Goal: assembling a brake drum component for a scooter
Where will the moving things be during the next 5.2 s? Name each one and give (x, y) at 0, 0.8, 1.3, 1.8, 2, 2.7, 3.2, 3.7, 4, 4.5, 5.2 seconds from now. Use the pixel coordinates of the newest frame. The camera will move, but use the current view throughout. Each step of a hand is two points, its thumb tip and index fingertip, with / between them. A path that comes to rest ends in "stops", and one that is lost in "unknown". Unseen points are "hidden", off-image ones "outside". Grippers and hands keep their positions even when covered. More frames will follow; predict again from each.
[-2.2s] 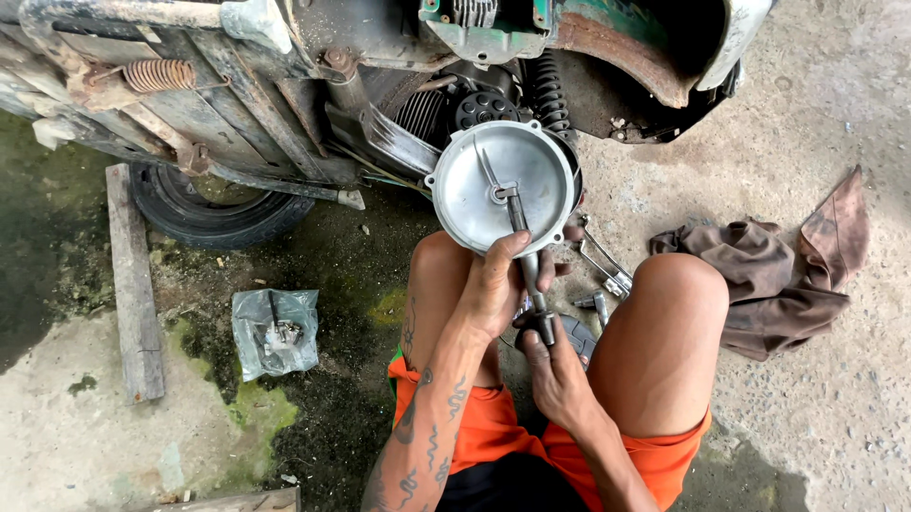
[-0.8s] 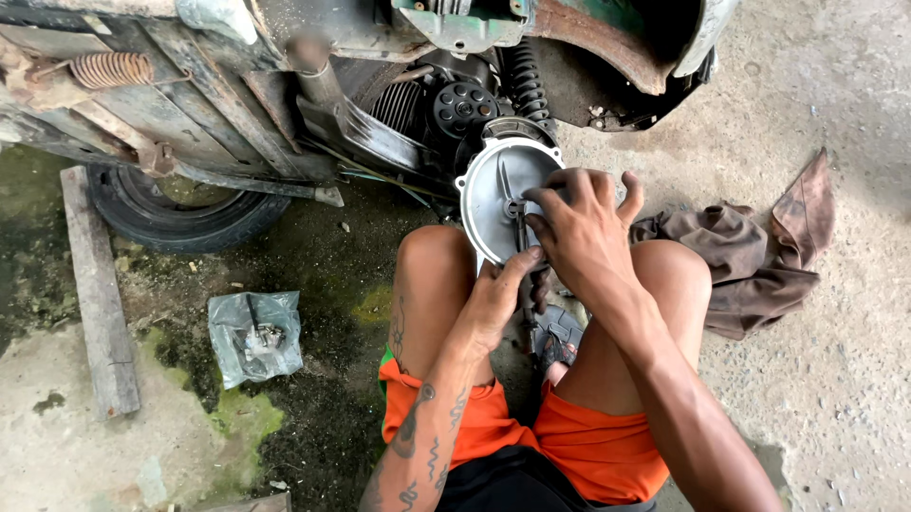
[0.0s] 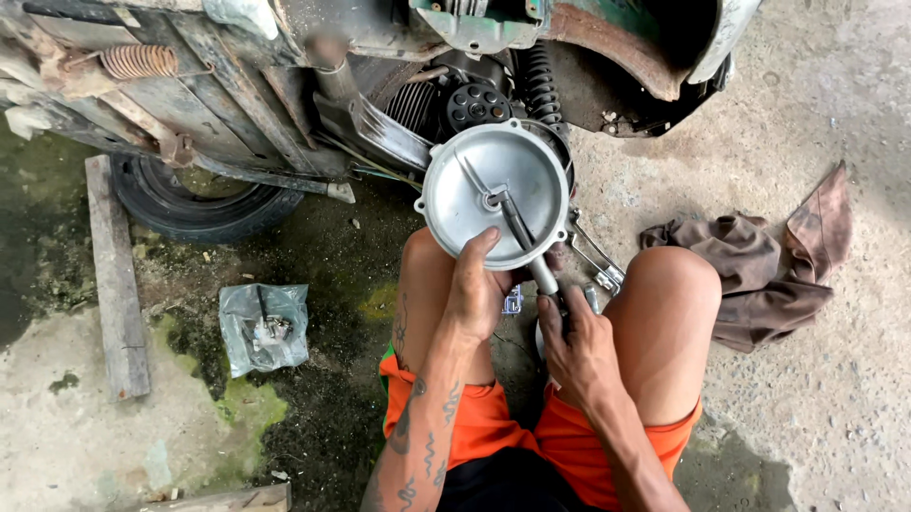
round silver aluminium cover: (495, 196) (482, 198) (484, 198) (481, 188) (478, 187) (470, 186) (479, 189) (478, 188) stops
left hand: (496, 232)/(531, 216) (431, 210)/(472, 184) (465, 222)/(482, 191) (480, 219)/(516, 199) (482, 219)/(511, 199) (478, 224)/(518, 213) (487, 228)/(515, 205) stops
right hand: (548, 306)/(546, 305) (549, 300)/(549, 256) (543, 300)/(544, 248) (535, 289)/(543, 247) (535, 292)/(540, 280) (568, 286)/(516, 302) (603, 276)/(546, 280) (541, 318)/(546, 282) (541, 318)/(552, 275) (575, 316)/(524, 307) (555, 316)/(525, 314)

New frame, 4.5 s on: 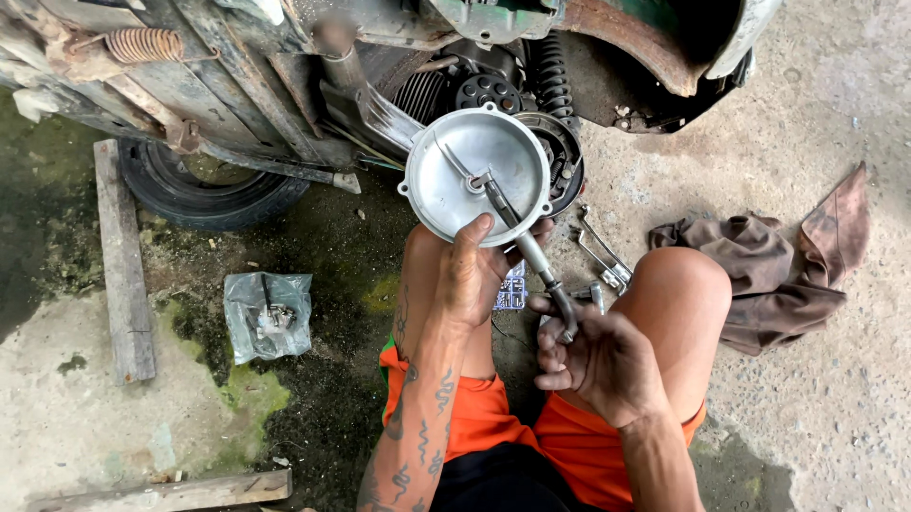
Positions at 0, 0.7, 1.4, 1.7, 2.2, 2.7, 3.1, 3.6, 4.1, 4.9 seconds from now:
left hand: (489, 218)/(522, 199) (492, 220)/(524, 202) (498, 223)/(522, 199) (494, 225)/(524, 201) (493, 229)/(519, 202) (499, 238)/(503, 202) (500, 234)/(504, 199) (502, 233)/(504, 198) (505, 235)/(532, 204) (516, 234)/(507, 194)
right hand: (582, 315)/(529, 305) (561, 316)/(530, 312) (547, 314)/(536, 303) (550, 308)/(529, 301) (551, 308)/(529, 303) (558, 290)/(539, 318) (565, 294)/(546, 320) (564, 301)/(546, 324) (577, 292)/(559, 322) (556, 301)/(552, 321)

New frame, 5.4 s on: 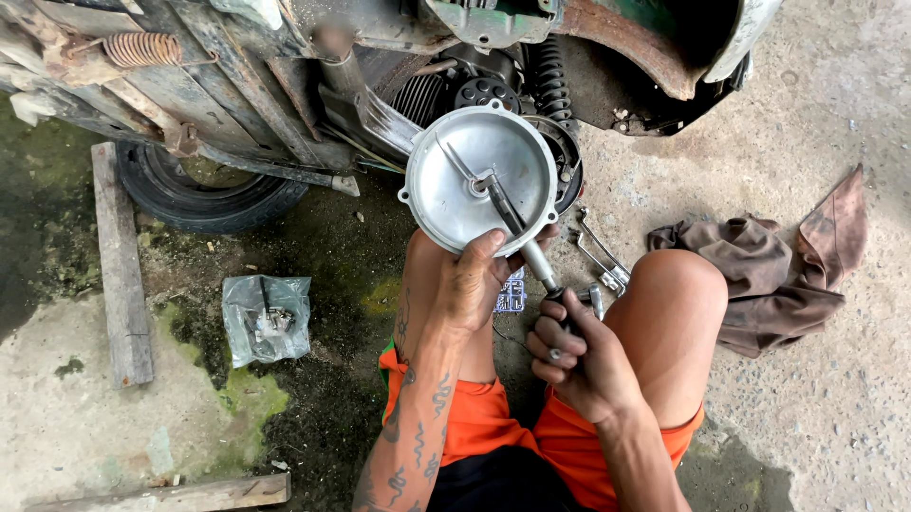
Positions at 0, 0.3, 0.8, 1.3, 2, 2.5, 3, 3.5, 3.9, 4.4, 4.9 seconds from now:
round silver aluminium cover: (481, 181) (484, 181) (491, 181) (493, 184) (484, 188) (500, 208) (499, 195) (496, 195) (504, 197) (500, 202) (513, 210)
dark steel shaft with curved lever arm: (554, 292) (552, 290) (553, 294) (549, 293) (549, 300) (555, 313) (549, 301) (536, 298) (532, 305) (533, 311) (543, 313)
left hand: (504, 234)/(527, 205) (505, 237)/(528, 203) (512, 237)/(529, 199) (515, 236)/(531, 220) (501, 250)/(540, 236) (455, 227)/(498, 186) (552, 269)/(564, 229) (544, 258)/(544, 266) (537, 257)/(541, 277) (531, 268)/(521, 286) (552, 280)/(547, 297)
right hand: (566, 291)/(561, 318) (570, 292)/(571, 312) (570, 294)/(566, 319) (562, 286)/(559, 323) (562, 293)/(566, 331) (566, 304)/(573, 339) (560, 271)/(569, 323) (560, 290)/(541, 331) (550, 289)/(548, 336) (549, 302)/(549, 347) (547, 295)/(551, 336)

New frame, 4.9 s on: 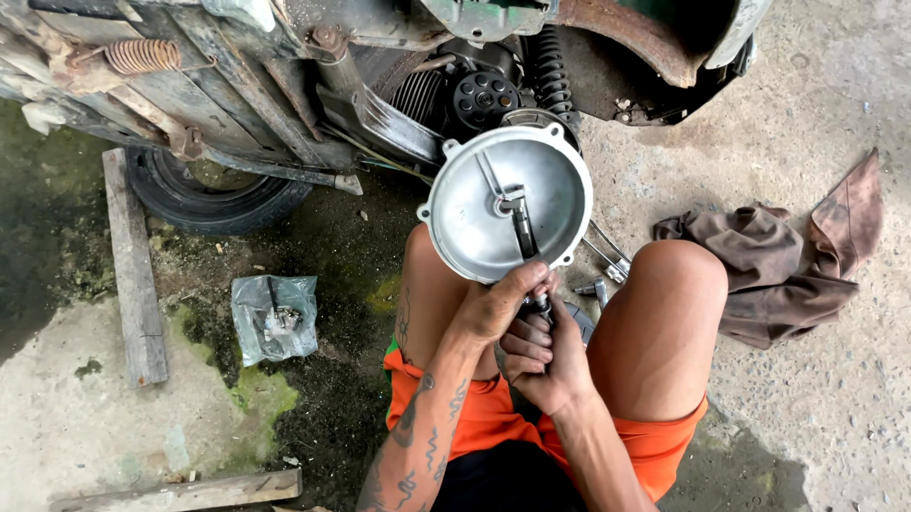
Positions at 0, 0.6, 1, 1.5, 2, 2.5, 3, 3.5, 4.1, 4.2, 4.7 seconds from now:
round silver aluminium cover: (508, 203) (507, 202) (500, 201) (490, 193) (479, 189) (475, 188) (478, 188) (485, 187) (488, 183) (496, 184) (510, 189)
dark steel shaft with curved lever arm: (542, 306) (543, 300) (542, 303) (533, 301) (530, 300) (533, 307) (537, 307) (535, 305) (529, 308) (521, 314) (515, 314)
left hand: (549, 273)/(545, 290) (552, 265)/(543, 279) (554, 265)/(548, 283) (526, 256)/(524, 280) (520, 248)/(518, 268) (519, 244)/(519, 266) (521, 244)/(523, 257) (528, 245)/(528, 266) (521, 234)/(528, 253) (519, 231)/(531, 262) (533, 241)/(533, 258)
right hand: (546, 288)/(550, 329) (555, 280)/(548, 327) (564, 288)/(542, 333) (549, 284)/(531, 328) (562, 322)/(523, 335) (541, 331)/(539, 341) (529, 334)/(545, 333) (526, 328)/(546, 322) (516, 335)/(532, 334) (505, 342)/(527, 335) (581, 288)/(587, 279)

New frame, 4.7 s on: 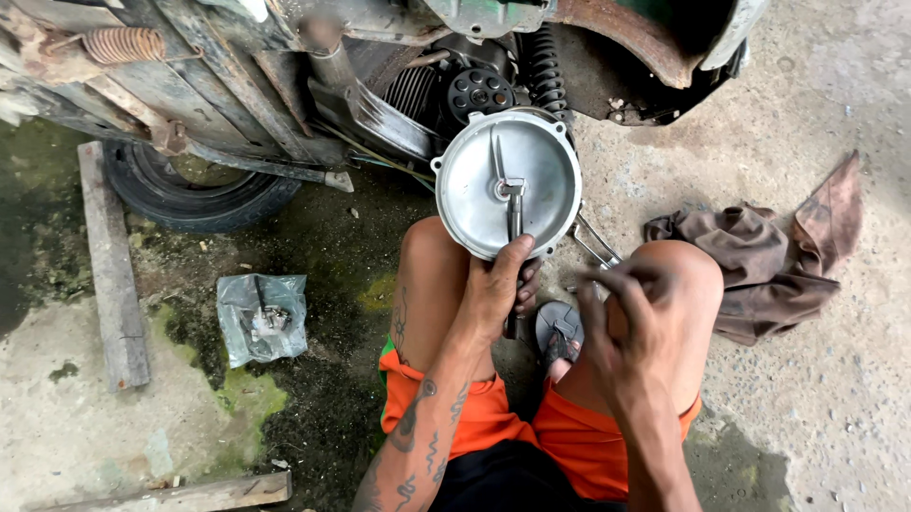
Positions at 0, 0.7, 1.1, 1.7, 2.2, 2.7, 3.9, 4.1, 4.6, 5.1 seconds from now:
round silver aluminium cover: (508, 186) (524, 195) (512, 188) (516, 187) (523, 180) (524, 188) (491, 211) (490, 211) (495, 210) (491, 217)
dark steel shaft with curved lever arm: (512, 313) (521, 318) (531, 315) (529, 312) (528, 313) (545, 315) (560, 335) (555, 336) (560, 340) (557, 345)
left hand: (531, 239)/(530, 256) (549, 245)/(544, 266) (550, 236)/(545, 258) (552, 238)/(546, 259) (552, 223)/(554, 244) (488, 214)/(577, 243) (434, 214)/(521, 187) (430, 213)/(523, 187) (402, 221)/(530, 177) (426, 214)/(525, 189)
right hand: (580, 287)/(586, 278) (558, 222)/(555, 189) (538, 290)/(510, 292) (531, 310)/(518, 338) (522, 308)/(510, 342) (549, 335)/(534, 369) (571, 354)/(561, 388) (568, 356)/(556, 388) (581, 357)/(568, 391) (573, 357)/(559, 393)

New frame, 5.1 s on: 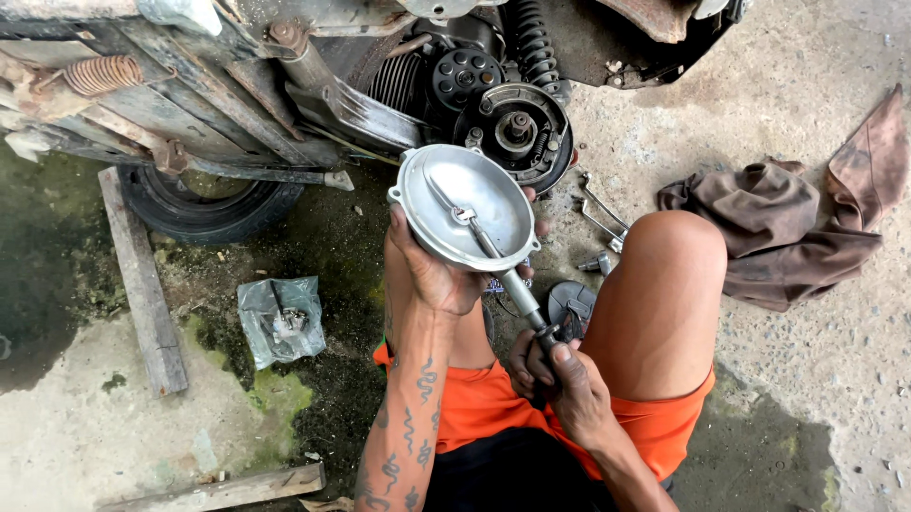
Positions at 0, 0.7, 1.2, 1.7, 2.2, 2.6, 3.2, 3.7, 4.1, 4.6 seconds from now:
round silver aluminium cover: (465, 208) (488, 223) (487, 223) (487, 219) (470, 216) (464, 214) (468, 206) (468, 195) (471, 188) (486, 187)
dark steel shaft with curved lever arm: (545, 333) (547, 352) (549, 351) (558, 344) (550, 323) (542, 328) (525, 322) (530, 313) stops
left hand: (395, 212)/(500, 174) (423, 215)/(488, 188) (418, 210)/(490, 183) (418, 215)/(527, 189) (402, 221)/(504, 181) (391, 212)/(503, 181) (398, 221)/(453, 161) (420, 226)/(466, 171) (451, 232)/(485, 178) (485, 251)/(549, 232)
right hand: (560, 345)/(552, 381) (549, 257)/(498, 229) (541, 238)/(507, 209) (543, 344)/(530, 347) (550, 318)/(529, 352) (523, 332)/(539, 350) (533, 326)/(527, 360) (532, 314)/(519, 346) (535, 311)/(522, 331) (528, 316)/(510, 338)

